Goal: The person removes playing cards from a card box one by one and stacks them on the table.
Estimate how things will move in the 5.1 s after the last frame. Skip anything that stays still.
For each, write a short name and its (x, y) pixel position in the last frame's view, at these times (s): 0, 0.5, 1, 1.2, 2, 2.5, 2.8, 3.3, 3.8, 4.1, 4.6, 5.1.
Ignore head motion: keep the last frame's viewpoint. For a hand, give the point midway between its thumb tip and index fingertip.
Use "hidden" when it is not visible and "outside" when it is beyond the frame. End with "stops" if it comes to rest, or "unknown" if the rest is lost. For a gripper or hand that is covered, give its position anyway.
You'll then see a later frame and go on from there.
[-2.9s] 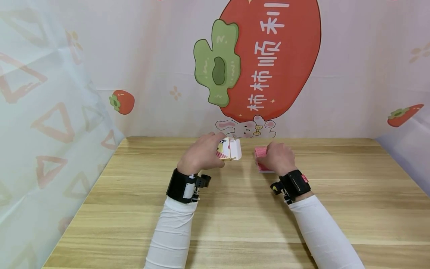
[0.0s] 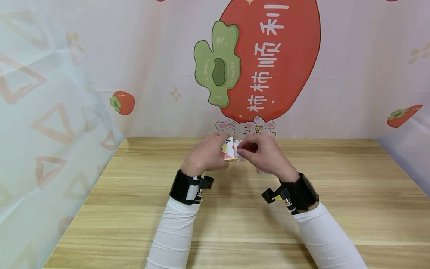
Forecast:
red-backed playing card: hidden hidden (241, 147) (242, 149) (243, 151) (246, 155) (246, 155) (250, 156) (257, 147) (262, 145) (264, 150) (264, 152)
left hand: (226, 152) (231, 153) (231, 153) (227, 151) (225, 155) (228, 158) (227, 158) (223, 157) (217, 155) stops
right hand: (234, 152) (237, 155) (239, 155) (242, 154) (244, 150) (237, 161) (239, 162) (247, 164) (254, 154) (259, 150) (262, 156) (263, 158)

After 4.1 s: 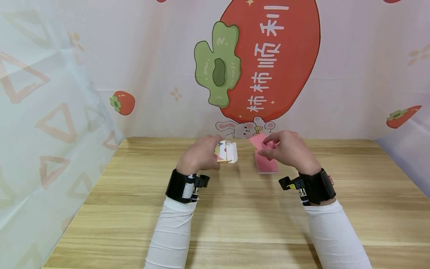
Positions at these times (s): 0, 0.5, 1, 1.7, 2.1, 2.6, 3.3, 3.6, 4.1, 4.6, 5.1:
red-backed playing card: (262, 145) (263, 150) (263, 152) (264, 153) (262, 155) (262, 157) (262, 161) stops
right hand: (259, 150) (262, 156) (263, 158) (263, 159) (260, 160) (260, 162) (260, 162) (260, 162) (261, 161) (262, 160) (252, 144)

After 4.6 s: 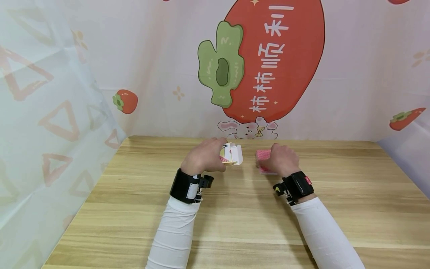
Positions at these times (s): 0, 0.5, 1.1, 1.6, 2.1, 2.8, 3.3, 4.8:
red-backed playing card: hidden hidden hidden hidden (246, 149) (244, 151) (249, 155) (267, 145)
left hand: (221, 158) (223, 157) (232, 153) (235, 154) (230, 151) (225, 153) (231, 158) (222, 153)
right hand: (264, 160) (255, 145) (238, 155) (242, 158) (244, 155) (245, 148) (241, 163) (263, 151)

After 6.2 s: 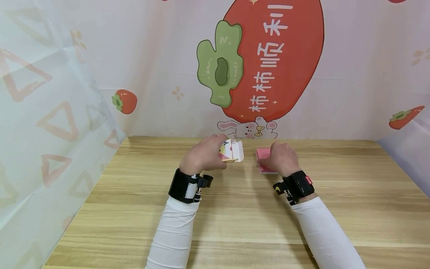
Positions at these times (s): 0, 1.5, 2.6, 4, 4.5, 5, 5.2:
red-backed playing card: (265, 156) (270, 163) stops
left hand: (223, 154) (223, 156) (224, 157) (233, 153) (227, 150) stops
right hand: (263, 161) (263, 161) (264, 158) (239, 159) (245, 154) (246, 148) (239, 156)

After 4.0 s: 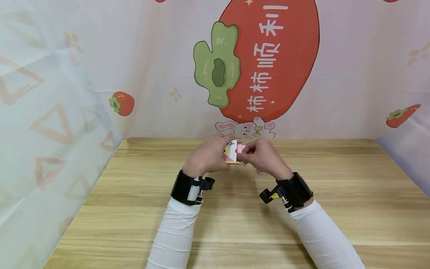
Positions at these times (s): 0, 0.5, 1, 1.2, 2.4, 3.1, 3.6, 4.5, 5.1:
red-backed playing card: (241, 150) (241, 148) (242, 149) (244, 151) (248, 155) (257, 148) (264, 142) (264, 151) (263, 155)
right hand: (236, 160) (243, 154) (243, 148) (237, 156) (241, 164) (254, 156) (260, 150) (261, 159) (261, 160)

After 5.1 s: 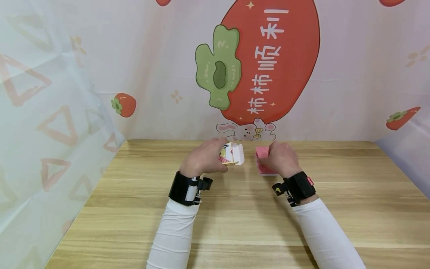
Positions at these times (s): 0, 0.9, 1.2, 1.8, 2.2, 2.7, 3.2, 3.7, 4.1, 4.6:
left hand: (225, 157) (225, 158) (226, 159) (226, 159) (226, 160) (226, 159) (227, 160) (228, 159) (233, 159) (233, 160)
right hand: (262, 161) (262, 162) (261, 163) (261, 163) (261, 163) (261, 163) (254, 146) (236, 156) (238, 158) (239, 161)

